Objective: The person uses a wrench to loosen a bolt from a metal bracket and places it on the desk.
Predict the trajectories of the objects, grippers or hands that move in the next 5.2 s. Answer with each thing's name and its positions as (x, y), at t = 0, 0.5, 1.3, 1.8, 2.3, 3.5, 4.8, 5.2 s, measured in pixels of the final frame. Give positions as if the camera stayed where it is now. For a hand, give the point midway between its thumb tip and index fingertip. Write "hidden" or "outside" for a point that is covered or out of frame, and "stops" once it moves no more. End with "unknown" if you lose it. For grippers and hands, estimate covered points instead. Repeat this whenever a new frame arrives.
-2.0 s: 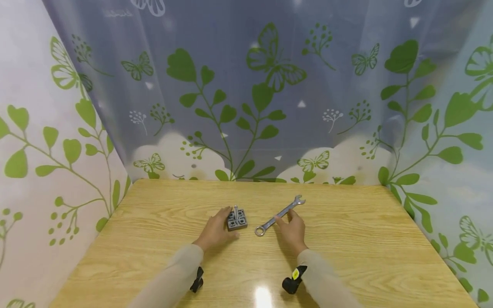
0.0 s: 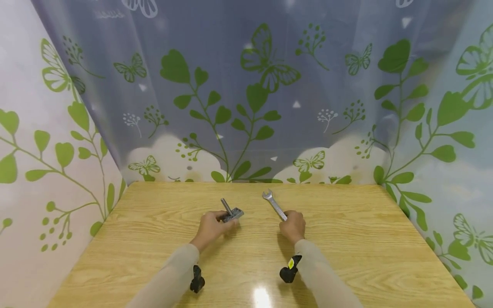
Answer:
silver combination wrench: (281, 215) (280, 217) (278, 219) (278, 224) (274, 234) (274, 236) (268, 235) (268, 236)
right hand: (282, 216) (281, 219) (277, 221) (276, 224) (273, 233) (271, 235) (264, 234) (263, 234)

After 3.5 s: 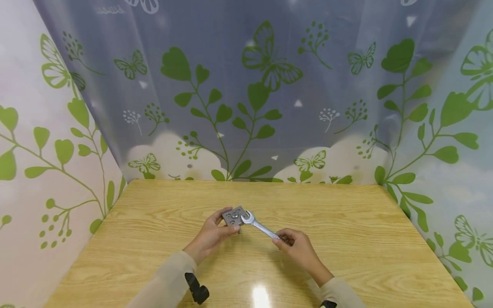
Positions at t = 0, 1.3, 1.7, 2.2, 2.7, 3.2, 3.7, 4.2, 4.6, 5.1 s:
square metal bracket with bolt: (234, 217) (236, 212) (239, 215) (240, 215) (240, 215) (241, 218) (244, 226) (249, 236) (250, 236) (244, 225)
silver combination wrench: (274, 236) (268, 235) (268, 236) (267, 237) (267, 237) (269, 237) (276, 228) (277, 220) (282, 223) (287, 230)
left hand: (235, 213) (237, 209) (239, 211) (240, 212) (241, 212) (243, 214) (245, 222) (249, 231) (249, 230) (246, 222)
right hand: (272, 235) (264, 233) (263, 233) (262, 233) (263, 233) (265, 233) (270, 225) (271, 219) (276, 221) (278, 226)

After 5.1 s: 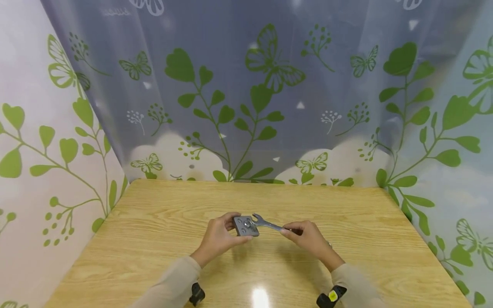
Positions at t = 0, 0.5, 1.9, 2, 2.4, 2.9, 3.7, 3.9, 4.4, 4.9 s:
square metal bracket with bolt: (246, 226) (242, 224) (242, 224) (243, 225) (247, 232) (250, 240) (247, 232) (246, 227) (242, 221) (244, 221)
silver combination wrench: (288, 231) (271, 241) (269, 243) (271, 241) (279, 227) (273, 218) (290, 222) (288, 230) (270, 241) (268, 243)
left hand: (247, 223) (245, 221) (244, 222) (244, 223) (247, 229) (250, 236) (247, 229) (246, 224) (244, 218) (245, 217)
right hand: (279, 227) (266, 237) (263, 239) (265, 236) (268, 225) (267, 220) (279, 220) (277, 225) (266, 238) (263, 239)

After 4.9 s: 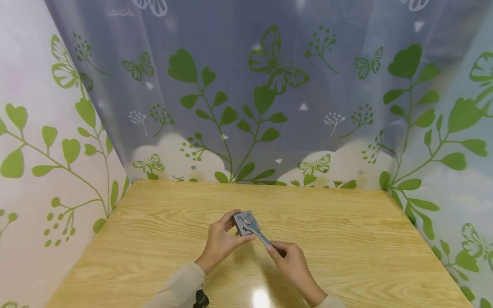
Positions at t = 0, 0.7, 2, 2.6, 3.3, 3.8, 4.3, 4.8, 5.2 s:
square metal bracket with bolt: (246, 222) (246, 222) (254, 242) (252, 244) (248, 231) (246, 228) (246, 227) (246, 232) (250, 239)
silver combination wrench: (270, 246) (270, 245) (279, 222) (288, 224) (282, 246) (273, 253) (272, 253) (280, 238) (278, 225)
left hand: (247, 219) (248, 218) (256, 238) (254, 238) (249, 227) (248, 225) (249, 225) (248, 228) (253, 236)
right hand: (265, 241) (265, 240) (273, 223) (281, 225) (273, 242) (266, 249) (265, 248) (268, 236) (270, 227)

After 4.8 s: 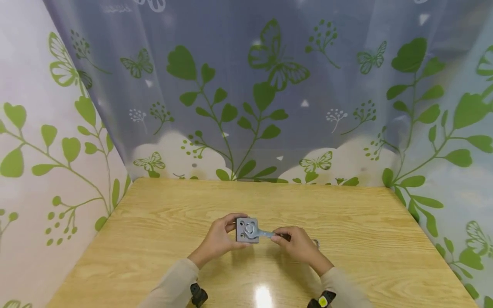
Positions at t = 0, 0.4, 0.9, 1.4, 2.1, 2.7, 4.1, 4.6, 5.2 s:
square metal bracket with bolt: (247, 230) (251, 237) (257, 247) (250, 237) (247, 226) (247, 225) (257, 249) (259, 254) (248, 234)
silver combination wrench: (281, 236) (279, 223) (278, 218) (295, 221) (284, 239) (276, 244) (278, 222) (278, 224) (300, 223)
left hand: (248, 227) (254, 234) (259, 243) (251, 233) (248, 221) (250, 221) (259, 244) (260, 248) (250, 228)
right hand: (269, 234) (271, 225) (272, 222) (285, 221) (273, 235) (268, 239) (272, 225) (273, 227) (292, 219)

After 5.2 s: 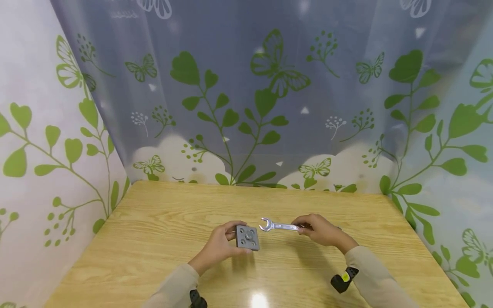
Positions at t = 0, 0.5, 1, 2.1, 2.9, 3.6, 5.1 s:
square metal bracket with bolt: (247, 238) (243, 227) (243, 226) (248, 228) (258, 253) (254, 251) (244, 229)
silver combination wrench: (299, 228) (291, 239) (280, 244) (285, 233) (282, 228) (289, 224) (276, 248)
left hand: (249, 233) (246, 223) (246, 221) (250, 224) (260, 248) (256, 246) (247, 225)
right hand: (291, 224) (280, 234) (271, 239) (280, 231) (282, 226) (288, 222) (272, 246)

